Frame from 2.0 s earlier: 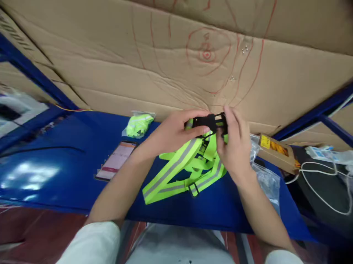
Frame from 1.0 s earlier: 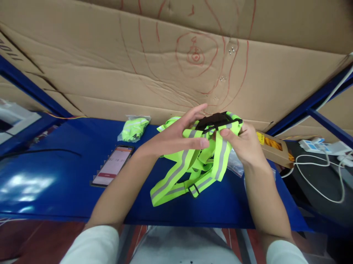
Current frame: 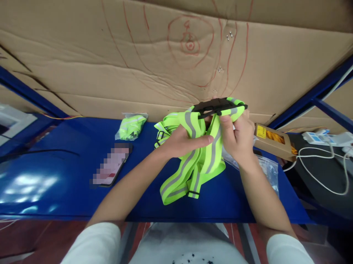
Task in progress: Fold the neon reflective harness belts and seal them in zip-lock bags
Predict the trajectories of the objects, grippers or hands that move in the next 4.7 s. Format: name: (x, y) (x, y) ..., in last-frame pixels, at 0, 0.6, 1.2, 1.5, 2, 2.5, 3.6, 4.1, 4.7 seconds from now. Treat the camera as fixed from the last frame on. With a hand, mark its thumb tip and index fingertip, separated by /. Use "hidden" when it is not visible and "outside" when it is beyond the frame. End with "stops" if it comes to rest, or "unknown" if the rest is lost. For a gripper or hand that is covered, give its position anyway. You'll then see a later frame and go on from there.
neon reflective harness belt: (201, 145) (203, 149) (200, 154) (207, 145) (202, 149) (210, 143) (210, 139) (204, 139) (196, 145)
left hand: (217, 137)/(214, 128) (220, 150)/(219, 140) (215, 153)/(214, 145) (222, 155)/(224, 152) (216, 158)/(223, 162) (220, 160)/(228, 159) (218, 158)/(227, 152) (208, 160)/(215, 154) unknown
right hand: (219, 116)/(206, 114) (211, 120)/(220, 134) (199, 138)/(203, 118) (216, 117)/(216, 131) (208, 122)/(205, 121) (207, 129)/(207, 119) (207, 123)/(210, 125) (207, 118)/(212, 110) (192, 139)/(195, 118)

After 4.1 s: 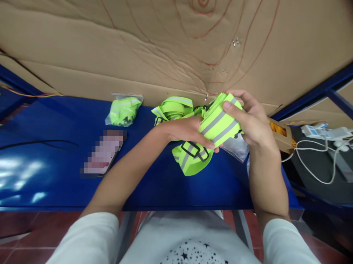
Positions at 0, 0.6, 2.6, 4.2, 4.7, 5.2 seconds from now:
neon reflective harness belt: (214, 128) (203, 134) (230, 102) (211, 121) (215, 126) (213, 125)
right hand: (221, 103)/(223, 95) (199, 128)/(203, 103) (240, 89)/(238, 95) (236, 108)/(227, 86) (219, 126)/(219, 123) (206, 131)/(203, 102)

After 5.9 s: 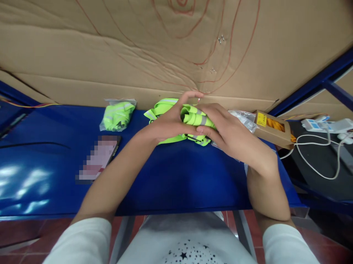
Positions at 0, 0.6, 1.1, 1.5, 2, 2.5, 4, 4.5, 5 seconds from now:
neon reflective harness belt: (196, 117) (216, 144) (228, 161) (236, 172) (222, 177) (213, 181) (203, 172) (204, 171) (201, 159)
clear zip-lock bag: hidden (236, 138) (233, 137) (176, 180) (178, 178) (174, 187) (169, 183) (171, 176) (172, 163)
left hand: (205, 134)/(206, 99) (217, 148)/(224, 133) (219, 152)/(217, 157) (202, 211)/(213, 180) (201, 195)/(204, 162) (200, 195)/(204, 158) (195, 185)/(197, 148) (201, 189)/(208, 154) (200, 169)/(207, 142)

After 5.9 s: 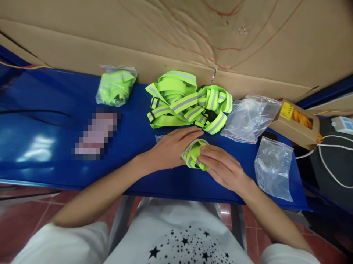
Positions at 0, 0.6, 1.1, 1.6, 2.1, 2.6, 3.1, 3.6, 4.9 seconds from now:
neon reflective harness belt: (195, 155) (196, 159) (193, 162) (181, 157) (182, 162) (184, 166) (186, 170) (187, 175) (187, 176)
clear zip-lock bag: (182, 150) (191, 159) (194, 159) (182, 154) (183, 158) (185, 161) (186, 166) (188, 170) (188, 172)
left hand: (197, 154)/(203, 134) (216, 170)/(215, 157) (194, 140)/(202, 138) (187, 129)/(196, 133) (188, 132)/(197, 137) (192, 135)/(201, 141) (196, 140)/(204, 145) (201, 160)/(206, 147) (197, 144)/(195, 145)
right hand: (205, 166)/(198, 157) (210, 193)/(190, 166) (207, 144)/(210, 140) (212, 140)/(213, 141) (210, 142)/(213, 145) (208, 146)/(211, 148) (207, 147)/(209, 149) (204, 149)/(206, 151) (201, 150)/(202, 150)

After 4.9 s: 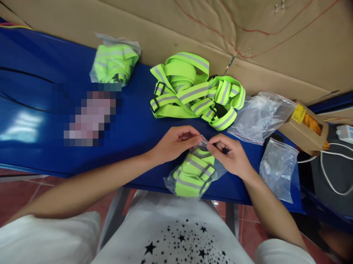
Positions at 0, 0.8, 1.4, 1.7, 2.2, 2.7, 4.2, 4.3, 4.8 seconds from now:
neon reflective harness belt: (194, 174) (195, 180) (217, 166) hidden (56, 43) outside stops
clear zip-lock bag: (195, 170) (195, 177) (222, 164) hidden (55, 40) outside stops
neon reflective harness belt: (226, 100) (226, 100) (226, 100) (226, 100) (226, 100) (226, 100) (227, 93) (218, 99) (230, 81)
left hand: (206, 140)/(202, 141) (207, 144)/(202, 146) (200, 160)/(200, 125) (49, 12)/outside (54, 28)/(44, 24) (190, 106)/(188, 64) unknown
right hand: (208, 147)/(208, 147) (207, 148)/(208, 151) (257, 130)/(240, 142) (242, 133)/(228, 141) (223, 141)/(215, 144) (207, 146)/(206, 151) (263, 76)/(244, 79) (268, 72)/(244, 77) (265, 76)/(268, 36)

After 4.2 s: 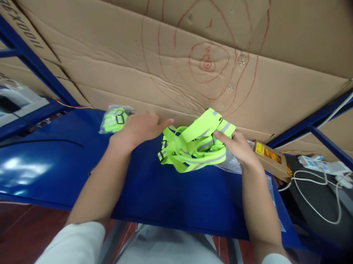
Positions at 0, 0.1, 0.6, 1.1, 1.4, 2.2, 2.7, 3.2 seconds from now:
neon reflective harness belt: (207, 138) (202, 141) (206, 132) (204, 138) (205, 138) (197, 143) (200, 149) (198, 154)
right hand: (212, 133)/(209, 133) (214, 132)/(209, 132) (213, 133)/(210, 121) (214, 134)/(222, 118) (211, 155)/(230, 104) (209, 154)/(218, 113) (221, 139)/(212, 118) (211, 138)/(205, 126)

